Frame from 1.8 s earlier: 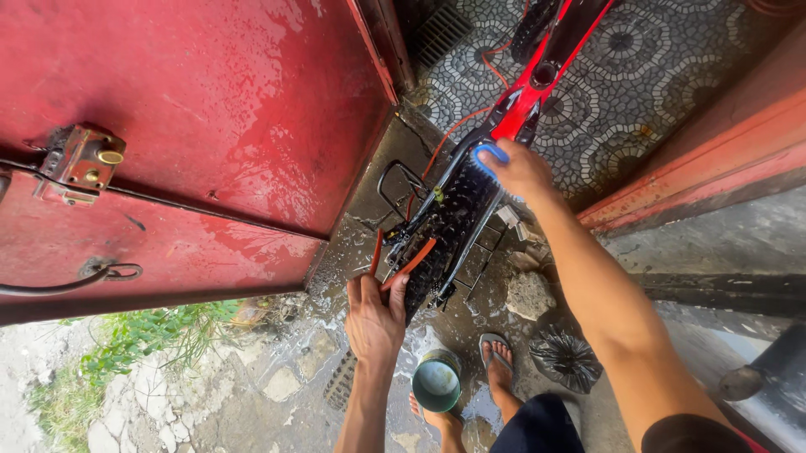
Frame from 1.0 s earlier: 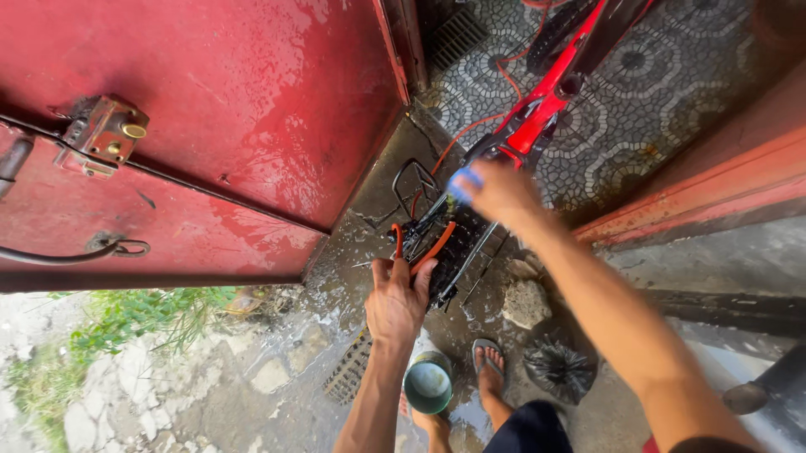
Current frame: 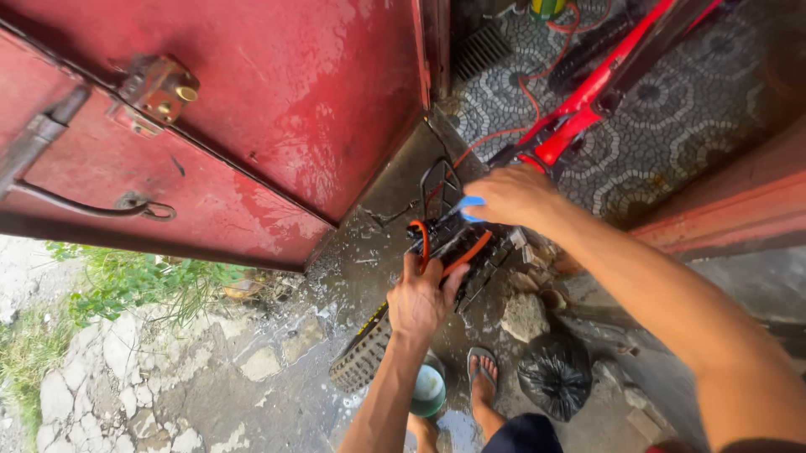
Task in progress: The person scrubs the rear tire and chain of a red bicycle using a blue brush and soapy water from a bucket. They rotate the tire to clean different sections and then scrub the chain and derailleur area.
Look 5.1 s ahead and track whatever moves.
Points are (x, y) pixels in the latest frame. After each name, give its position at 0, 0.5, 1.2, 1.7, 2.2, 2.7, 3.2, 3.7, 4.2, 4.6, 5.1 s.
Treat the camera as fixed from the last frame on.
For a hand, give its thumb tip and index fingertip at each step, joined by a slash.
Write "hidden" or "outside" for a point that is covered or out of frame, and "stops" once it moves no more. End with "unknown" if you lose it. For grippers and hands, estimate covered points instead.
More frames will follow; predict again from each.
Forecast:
blue scrub brush: (472, 209) (494, 210) (456, 215) (448, 220) (487, 187) (540, 187) (532, 235) (477, 232) (519, 199) (512, 216) (513, 212)
bicycle rear wheel with knobby black tire: (435, 277) (426, 283) (419, 284) (423, 283) (444, 269) (453, 266) (460, 259) (459, 255) (460, 249) (467, 236) (473, 234)
orange U-shaped hook: (445, 259) (445, 257) (442, 256) (444, 255) (438, 269) (427, 266) (430, 267) (429, 271) (433, 258) (442, 244) (445, 242)
left hand: (464, 268)/(437, 275) (468, 264)/(440, 270) (469, 262)/(441, 271) (466, 262)/(441, 271) (452, 275)/(422, 283) (447, 271)/(411, 275) (434, 273)/(412, 269) (446, 273)/(418, 283) (449, 261)/(423, 276) (460, 250)/(428, 265) (459, 247)/(429, 261)
right hand: (468, 214)/(478, 204) (483, 217)/(499, 204) (452, 222)/(467, 210) (438, 224)/(455, 213) (477, 189)/(495, 184) (530, 189)/(543, 182) (530, 218)/(535, 230) (479, 236)/(483, 244) (525, 177)/(526, 191) (534, 199)/(509, 209) (537, 184)/(516, 196)

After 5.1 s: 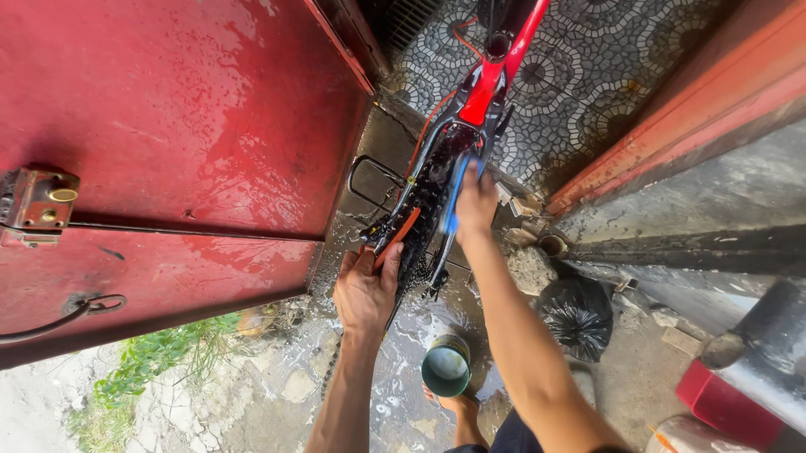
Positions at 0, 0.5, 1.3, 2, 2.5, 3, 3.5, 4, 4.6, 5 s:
blue scrub brush: (460, 191) (464, 184) (465, 182) (450, 150) (361, 162) (455, 157) (426, 182) (425, 212) (449, 164) (429, 182)
bicycle rear wheel with knobby black tire: (413, 230) (413, 232) (412, 233) (415, 240) (406, 243) (408, 245) (406, 244) (404, 244) (416, 245) (414, 245)
orange U-shaped hook: (387, 247) (384, 245) (384, 252) (385, 244) (384, 237) (384, 263) (381, 261) (386, 264) (391, 261) (396, 260)
left hand: (399, 249)/(378, 268) (394, 249)/(378, 262) (395, 259)/(378, 277) (395, 251)/(378, 263) (393, 246)/(379, 262) (399, 267)/(387, 278) (397, 268)/(382, 281) (405, 268)/(386, 278) (411, 269)/(394, 279) (418, 269)/(396, 281)
right hand: (472, 158)/(461, 174) (485, 160)/(472, 171) (483, 149)/(467, 164) (437, 162)/(459, 153) (370, 166)/(365, 148) (443, 155)/(461, 157) (415, 183)/(439, 186) (425, 201)/(444, 203) (424, 164)/(435, 155) (409, 195)/(432, 178)

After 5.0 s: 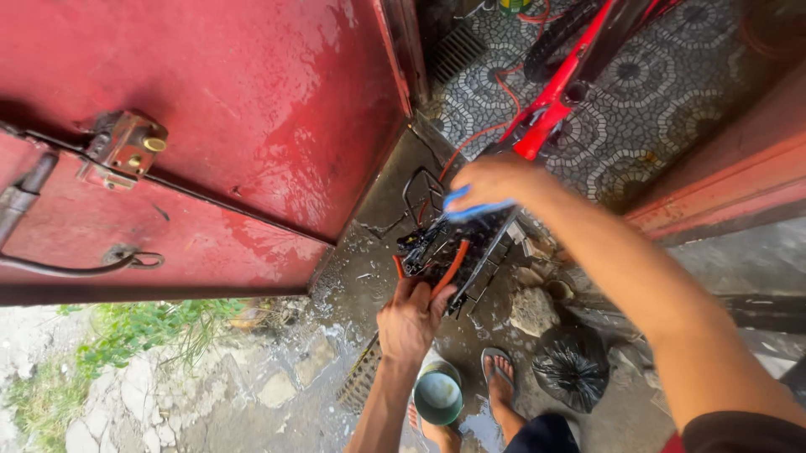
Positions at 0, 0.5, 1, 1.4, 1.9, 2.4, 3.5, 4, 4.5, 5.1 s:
blue scrub brush: (469, 205) (467, 205) (435, 233) (442, 241) (442, 245) (451, 240) (513, 215) (492, 229) (481, 258) (485, 220)
bicycle rear wheel with knobby black tire: (451, 264) (434, 274) (418, 291) (415, 293) (417, 296) (420, 297) (459, 257) (457, 258) (459, 256) (455, 251)
orange U-shaped hook: (431, 277) (434, 271) (428, 275) (423, 277) (425, 280) (428, 282) (440, 256) (439, 253) (438, 250) (437, 243)
left hand: (452, 289)/(427, 297) (458, 280)/(433, 290) (460, 278)/(434, 288) (457, 278)/(434, 286) (459, 282)/(437, 290) (457, 285)/(433, 295) (455, 265)/(432, 279) (460, 255)/(436, 269) (458, 253)/(435, 266) (457, 249)/(434, 262)
right hand: (448, 215)/(470, 202) (459, 211)/(476, 201) (431, 241)/(443, 227) (434, 253)/(448, 238) (439, 260)/(454, 244) (446, 256)/(457, 235) (521, 203)/(505, 215) (496, 217)/(496, 226) (482, 241)/(485, 242) (485, 220)/(485, 228)

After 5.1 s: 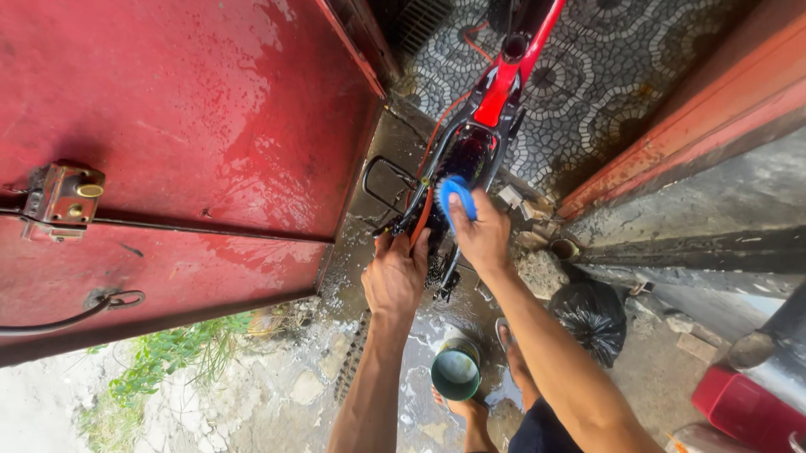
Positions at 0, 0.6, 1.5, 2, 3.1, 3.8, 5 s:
blue scrub brush: (456, 200) (475, 165) (476, 164) (478, 182) (447, 228) (447, 241) (435, 189)
orange U-shaped hook: (407, 232) (408, 236) (408, 240) (407, 241) (404, 245) stops
left hand: (426, 234)/(408, 251) (425, 237)/(409, 253) (423, 241)/(409, 255) (425, 240)/(410, 253) (419, 246)/(405, 261) (417, 245)/(406, 254) (415, 252)/(402, 267)
right hand: (455, 200)/(459, 208) (472, 148)/(484, 162) (476, 160)/(481, 164) (476, 174)/(481, 176) (448, 224)/(462, 230) (448, 226)/(459, 237) (434, 182)/(449, 183)

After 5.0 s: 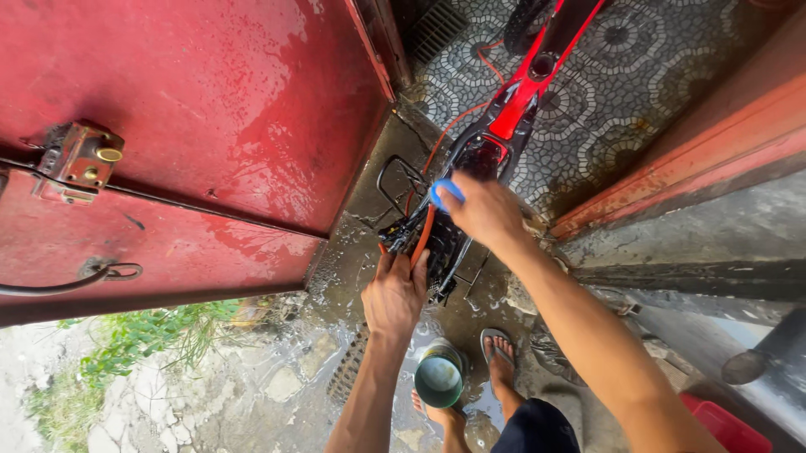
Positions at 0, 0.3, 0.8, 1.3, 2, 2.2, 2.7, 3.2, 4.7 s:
blue scrub brush: (446, 195) (427, 160) (430, 174) (426, 187) (524, 237) (531, 233) (475, 193) (444, 229) (486, 221)
orange U-shaped hook: (409, 252) (412, 256) (409, 255) (409, 255) (410, 277) (400, 288) (390, 292) stops
left hand: (424, 255)/(409, 269) (428, 260)/(412, 276) (428, 257)/(413, 272) (429, 254)/(413, 270) (428, 278)/(407, 288) (411, 292)/(392, 299) (406, 299)/(384, 305) (401, 297)/(383, 303) (399, 301)/(383, 305)
right hand: (447, 188)/(460, 191) (424, 152)/(439, 153) (428, 170)/(447, 173) (421, 186)/(439, 189) (520, 220)/(527, 229) (524, 217)/(532, 230) (467, 189)/(484, 199) (445, 219)/(454, 225) (457, 209)/(472, 227)

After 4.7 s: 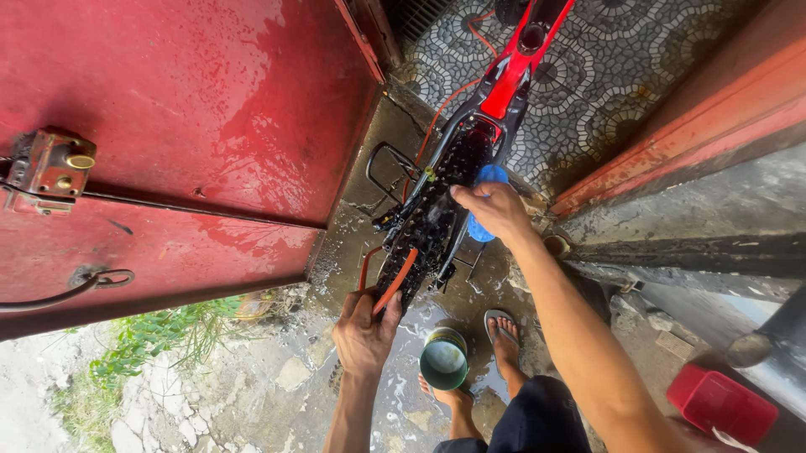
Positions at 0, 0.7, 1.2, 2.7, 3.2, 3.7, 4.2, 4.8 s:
blue scrub brush: (486, 204) (489, 205) (501, 222) (482, 181) (477, 181) (525, 247) (502, 386) hidden
bicycle rear wheel with knobby black tire: (421, 239) (421, 238) (419, 243) (413, 271) (414, 267) (418, 260) (436, 300) (430, 323)
orange U-shaped hook: (384, 288) (385, 289) (388, 290) (394, 290) (396, 286) (398, 282) (402, 313) hidden
left hand: (397, 294)/(381, 297) (398, 294)/(381, 301) (401, 295)/(385, 299) (409, 293)/(391, 303) (413, 289)/(396, 299) (412, 287)/(395, 297) (413, 324)/(398, 323) (380, 352)/(361, 354)
right hand: (455, 193)/(472, 211) (460, 197)/(470, 207) (467, 201)/(480, 202) (462, 180)/(466, 162) (460, 180)/(467, 167) (516, 250)/(527, 235) (493, 383)/(503, 375) (458, 386)/(460, 387)

